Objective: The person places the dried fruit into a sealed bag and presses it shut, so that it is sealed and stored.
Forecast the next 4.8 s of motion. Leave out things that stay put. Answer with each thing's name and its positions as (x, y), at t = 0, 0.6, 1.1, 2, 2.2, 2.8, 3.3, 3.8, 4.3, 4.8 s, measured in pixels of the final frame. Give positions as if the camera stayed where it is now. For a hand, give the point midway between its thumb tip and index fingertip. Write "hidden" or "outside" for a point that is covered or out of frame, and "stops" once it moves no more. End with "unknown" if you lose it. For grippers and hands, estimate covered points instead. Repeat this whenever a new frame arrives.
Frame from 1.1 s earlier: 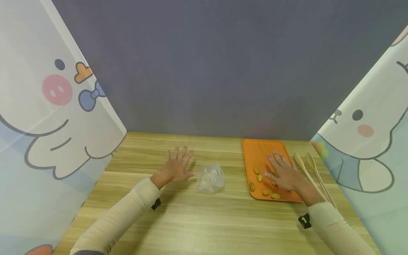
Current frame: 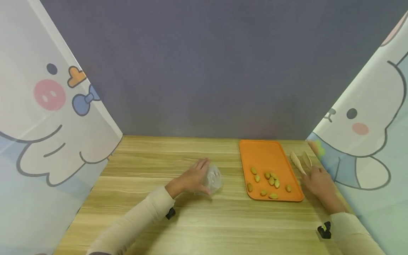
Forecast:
small clear plastic bag: (212, 180) (212, 180) (212, 179) (213, 173) (212, 171) (211, 170) stops
cream kitchen tongs: (311, 174) (310, 175) (310, 176) (307, 170) (301, 168) (286, 170) (279, 175) (276, 177) stops
left hand: (210, 180) (212, 183) (212, 183) (211, 176) (210, 174) (209, 172) (208, 172) stops
right hand: (314, 173) (318, 181) (316, 183) (312, 174) (307, 173) (294, 176) (287, 182) (285, 184) (283, 185) (282, 186)

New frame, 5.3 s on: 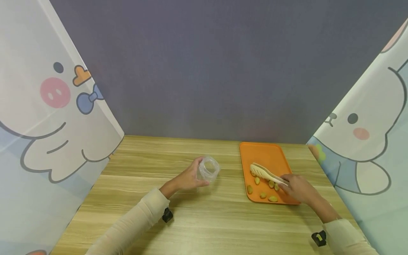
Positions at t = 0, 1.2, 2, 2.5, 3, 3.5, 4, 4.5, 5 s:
cream kitchen tongs: (273, 178) (264, 169) (251, 167) (244, 166) (239, 167) (239, 166) (248, 167) (258, 172) (268, 175)
yellow-brown dried fruit piece: (253, 174) hidden hidden hidden hidden (213, 167) stops
right hand: (282, 187) (272, 177) (258, 174) (252, 174) (246, 175) (246, 173) (256, 175) (265, 180) (276, 184)

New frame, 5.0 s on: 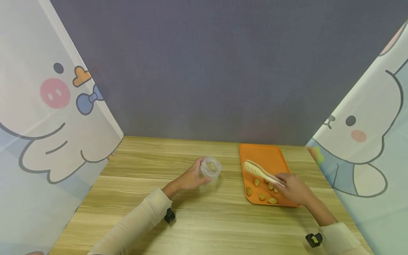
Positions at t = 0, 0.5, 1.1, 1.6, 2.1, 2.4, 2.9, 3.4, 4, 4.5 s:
cream kitchen tongs: (267, 177) (271, 182) (274, 186) (273, 187) (273, 187) (273, 186) (272, 182) (270, 178) (265, 174) (261, 172)
yellow-brown dried fruit piece: (256, 182) (256, 182) (256, 182) (256, 182) (256, 184) (255, 183) (255, 179) (252, 175) (248, 172) (243, 170)
right hand: (275, 186) (281, 192) (283, 195) (282, 197) (282, 197) (282, 195) (282, 191) (279, 187) (274, 183) (268, 181)

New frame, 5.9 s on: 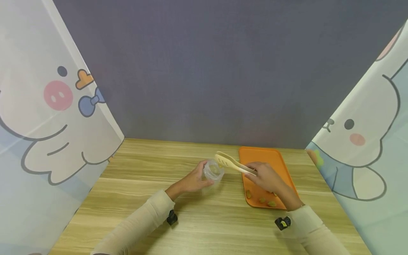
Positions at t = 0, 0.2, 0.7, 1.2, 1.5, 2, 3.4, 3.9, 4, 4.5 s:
cream kitchen tongs: (238, 166) (237, 167) (237, 166) (244, 167) (249, 170) (257, 176) (270, 188) (270, 193) stops
right hand: (245, 175) (244, 176) (243, 175) (251, 175) (255, 178) (264, 184) (279, 197) (280, 202) stops

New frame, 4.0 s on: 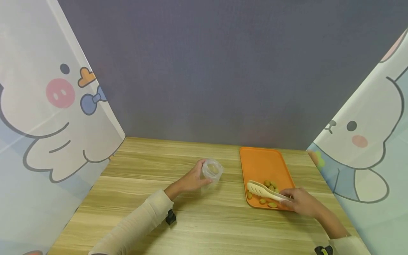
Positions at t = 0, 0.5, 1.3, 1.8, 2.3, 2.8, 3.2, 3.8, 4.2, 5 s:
cream kitchen tongs: (272, 195) (271, 196) (271, 196) (271, 192) (270, 185) (264, 178) (258, 175) (250, 171) (243, 171) (241, 172)
brown dried fruit piece: (249, 196) (249, 196) (250, 196) (250, 192) (249, 182) (243, 175) (236, 171) (227, 167) (222, 167) hidden
right hand: (281, 204) (281, 206) (281, 206) (281, 202) (280, 195) (274, 190) (266, 185) (256, 180) (250, 180) (247, 180)

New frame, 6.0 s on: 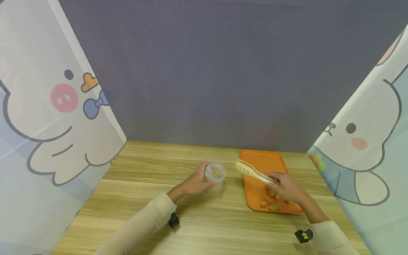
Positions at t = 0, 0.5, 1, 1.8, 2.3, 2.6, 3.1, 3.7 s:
cream kitchen tongs: (259, 176) (268, 179) (278, 183) (287, 189) (290, 191) stops
right hand: (266, 186) (276, 187) (286, 191) (296, 198) (300, 201) stops

